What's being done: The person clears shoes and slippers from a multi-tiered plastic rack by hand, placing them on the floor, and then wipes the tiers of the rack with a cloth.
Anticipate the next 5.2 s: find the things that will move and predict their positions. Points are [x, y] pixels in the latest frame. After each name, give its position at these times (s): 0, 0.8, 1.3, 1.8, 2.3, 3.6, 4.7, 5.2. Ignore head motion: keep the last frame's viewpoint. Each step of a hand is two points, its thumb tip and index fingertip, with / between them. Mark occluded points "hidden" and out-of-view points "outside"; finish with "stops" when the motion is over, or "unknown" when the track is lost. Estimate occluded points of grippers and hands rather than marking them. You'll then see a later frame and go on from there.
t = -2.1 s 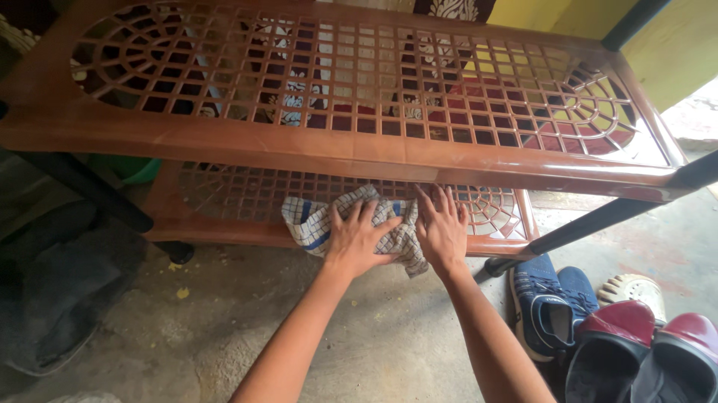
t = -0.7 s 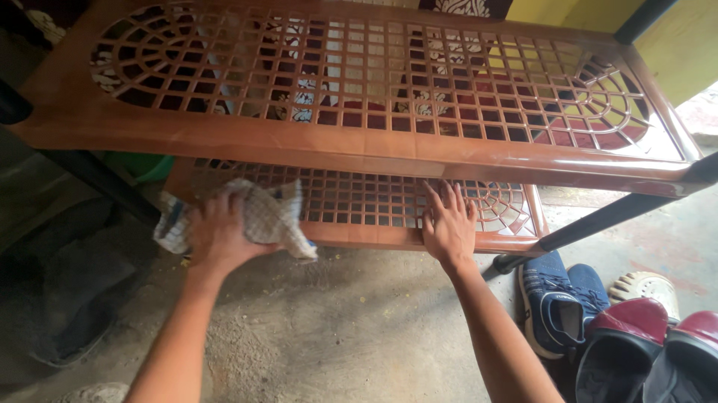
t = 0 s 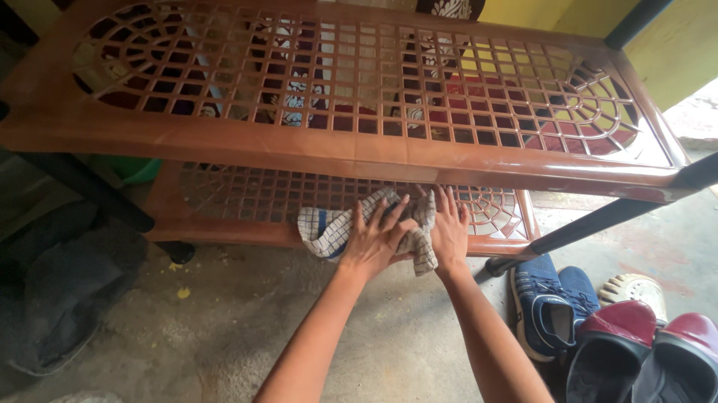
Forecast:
white checkered cloth with blue stripe: [368, 227] [227, 222] [205, 221] [173, 220] [210, 218] [194, 204] [203, 209] [202, 214]
left hand: [417, 256]/[412, 218] [272, 252]/[271, 205] [239, 222]/[221, 188] [223, 184]/[213, 163] [253, 200]/[261, 180] [201, 204]/[200, 174] [225, 259]/[220, 185] [228, 261]/[222, 179]

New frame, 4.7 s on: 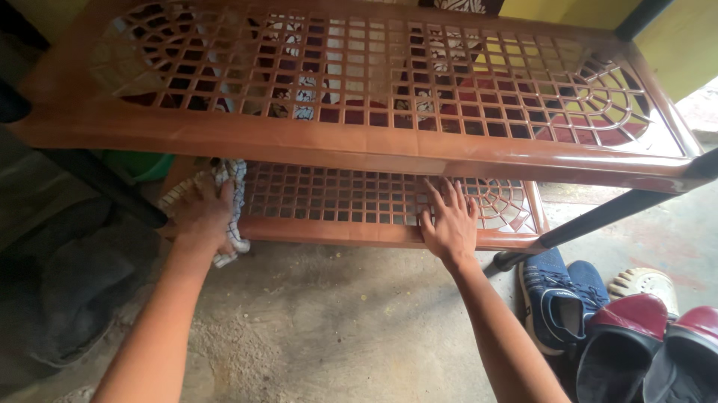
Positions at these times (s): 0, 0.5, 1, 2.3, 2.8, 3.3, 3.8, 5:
white checkered cloth with blue stripe: [210, 205] [209, 210] [205, 208] [222, 206] [231, 216] [205, 215] [217, 216] [352, 221]
left hand: [232, 255]/[226, 181] [235, 257]/[228, 175] [217, 250]/[205, 191] [254, 246]/[267, 193] [259, 219]/[249, 177] [217, 204]/[201, 170] [234, 204]/[224, 173] [371, 199]/[369, 168]

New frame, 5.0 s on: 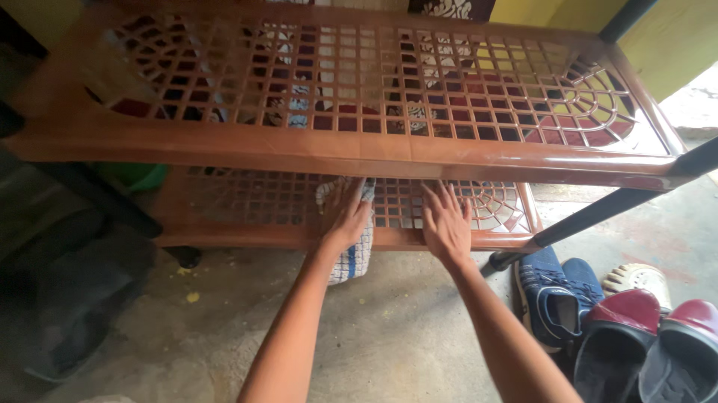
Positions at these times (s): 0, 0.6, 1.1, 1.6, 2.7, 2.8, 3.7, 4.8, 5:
white checkered cloth with blue stripe: [348, 226] [322, 223] [469, 225] [448, 195] [301, 186] [342, 184] [330, 180] hidden hidden
left hand: [366, 203]/[363, 173] [253, 205]/[225, 184] [277, 228]/[199, 201] [291, 234]/[218, 204] [292, 229]/[209, 187] [289, 234]/[210, 187] [286, 244]/[209, 183] [278, 247]/[199, 185] [279, 246]/[201, 187]
right hand: [424, 207]/[426, 183] [314, 212]/[317, 194] [474, 217]/[471, 201] [469, 168]/[496, 148] [320, 169]/[322, 148] [370, 168]/[372, 151] [314, 173]/[321, 157] [469, 170]/[470, 165] [487, 169]/[496, 162]

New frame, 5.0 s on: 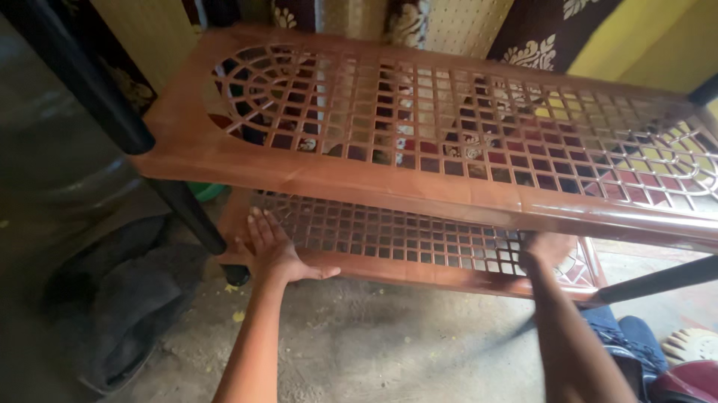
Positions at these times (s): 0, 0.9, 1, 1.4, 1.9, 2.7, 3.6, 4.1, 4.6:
white checkered cloth with blue stripe: hidden [392, 237] [441, 244] [521, 284] outside [430, 152] [674, 192] [250, 121] [468, 124]
left hand: [334, 275]/[265, 211] [330, 272]/[265, 213] [326, 274]/[266, 214] [340, 258]/[334, 245] [308, 160]/[277, 124] [286, 171]/[213, 137] [268, 172]/[221, 135] [258, 171]/[219, 138] [259, 176]/[212, 144]
right hand: [534, 216]/[543, 210] [402, 241]/[395, 227] [453, 249]/[445, 228] [527, 275]/[528, 257] outside [418, 178]/[423, 171] [605, 199]/[624, 192] [270, 166]/[264, 157] [466, 134]/[451, 146]

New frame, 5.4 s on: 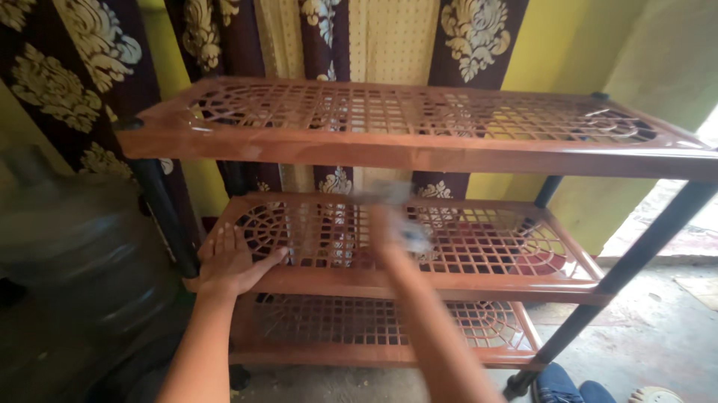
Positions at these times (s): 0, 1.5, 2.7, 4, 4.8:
white checkered cloth with blue stripe: [395, 218] [336, 218] [599, 234] [263, 121] [635, 166]
left hand: [284, 255]/[235, 227] [281, 278]/[230, 229] [329, 194]/[318, 178] [168, 148]/[169, 129] [196, 135]/[180, 128]
right hand: [373, 223]/[374, 224] [322, 232]/[321, 232] [617, 230]/[610, 227] [221, 124]/[232, 120] [591, 165]/[588, 155]

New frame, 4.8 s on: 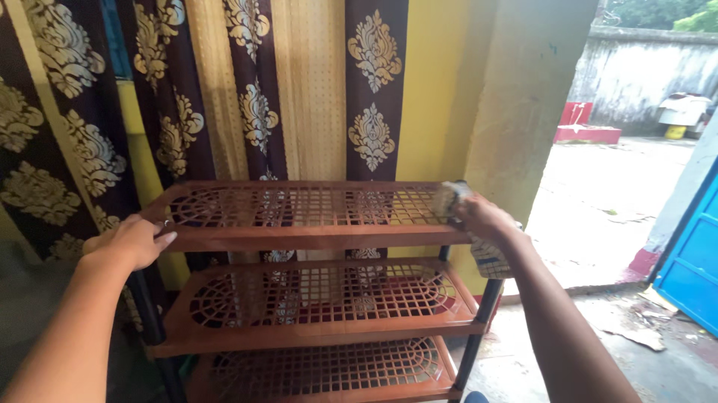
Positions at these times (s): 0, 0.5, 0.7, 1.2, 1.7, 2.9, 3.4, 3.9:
white checkered cloth with blue stripe: [471, 224] [343, 215] [242, 215] [299, 211] [472, 213] [375, 189] [458, 199] [245, 207]
left hand: [171, 234]/[157, 229] [168, 238]/[156, 225] [153, 234]/[154, 226] [179, 222]/[155, 231] [222, 218]/[200, 197] [243, 222]/[210, 206] [240, 222]/[215, 206] [231, 224]/[202, 205]
right hand: [446, 226]/[447, 218] [304, 202]/[311, 201] [207, 219]/[210, 199] [292, 216]/[294, 216] [454, 204]/[458, 206] [361, 195]/[362, 192] [439, 192]/[442, 191] [202, 203]/[211, 196]

